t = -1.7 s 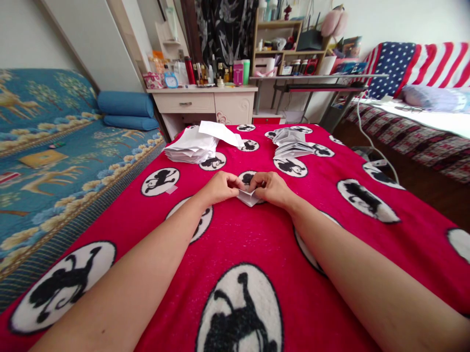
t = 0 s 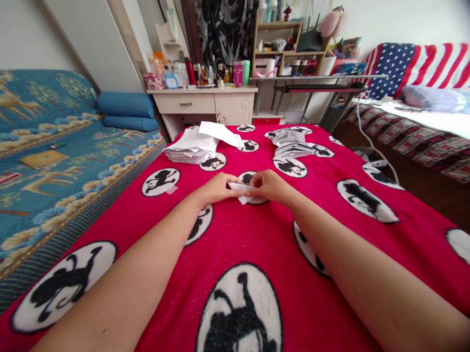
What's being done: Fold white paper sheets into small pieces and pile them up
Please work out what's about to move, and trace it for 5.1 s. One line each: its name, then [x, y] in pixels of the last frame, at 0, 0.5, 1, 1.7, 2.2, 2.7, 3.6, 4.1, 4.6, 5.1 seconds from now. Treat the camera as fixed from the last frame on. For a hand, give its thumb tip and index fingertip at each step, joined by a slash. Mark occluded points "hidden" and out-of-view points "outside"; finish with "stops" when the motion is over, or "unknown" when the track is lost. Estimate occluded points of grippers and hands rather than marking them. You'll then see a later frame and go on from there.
small folded white paper: [242, 191] [245, 186] [244, 183] [244, 179] [245, 172] [245, 173] [238, 172] [240, 171] [236, 172] [241, 179]
left hand: [246, 194]/[247, 191] [240, 178]/[241, 182] [239, 175]/[237, 184] [237, 168]/[235, 177] [245, 175]/[242, 169] [248, 181]/[245, 167] [244, 177]/[246, 174] [244, 173]/[245, 180] [239, 177]/[239, 176] [238, 181]/[239, 182]
right hand: [245, 194]/[252, 193] [249, 178]/[250, 184] [251, 176]/[254, 185] [251, 173]/[252, 174] [258, 171]/[259, 175] [257, 169]/[258, 174] [247, 185]/[243, 185] [243, 180]/[243, 177] [246, 181]/[238, 173] [248, 181]/[243, 180]

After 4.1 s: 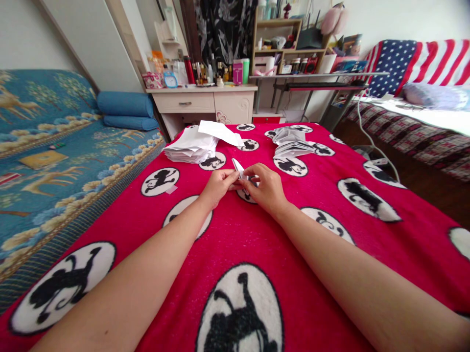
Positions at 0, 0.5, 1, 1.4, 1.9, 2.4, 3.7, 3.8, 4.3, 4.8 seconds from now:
small folded white paper: [239, 170] [235, 172] [241, 178] [247, 179] [251, 177] [245, 178] [243, 186] [243, 187] [246, 190] [244, 191]
left hand: [244, 172]/[244, 180] [238, 176]/[239, 175] [237, 181]/[239, 182] [240, 180]/[241, 167] [246, 184]/[253, 185] [245, 177]/[241, 183] [244, 186]/[240, 180] [243, 184]/[239, 182] [249, 177]/[242, 185] [246, 174]/[235, 184]
right hand: [242, 180]/[243, 177] [245, 180]/[237, 172] [248, 181]/[243, 179] [251, 182]/[252, 178] [252, 183]/[255, 181] [247, 167]/[250, 177] [246, 184]/[250, 186] [245, 184]/[251, 186] [245, 179]/[248, 186] [243, 178]/[248, 187]

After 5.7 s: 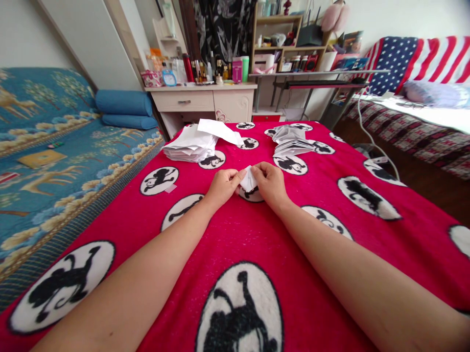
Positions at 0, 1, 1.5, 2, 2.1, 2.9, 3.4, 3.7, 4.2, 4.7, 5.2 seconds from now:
left hand: [247, 171]/[240, 186] [245, 174]/[247, 171] [247, 177]/[247, 180] [243, 170]/[244, 177] [242, 171]/[243, 177] [233, 177]/[242, 174] stops
right hand: [252, 168]/[253, 176] [254, 162]/[251, 174] [245, 171]/[242, 168] [247, 171]/[241, 172] [247, 172]/[240, 173] [252, 169]/[247, 170] [258, 169]/[252, 171] stops

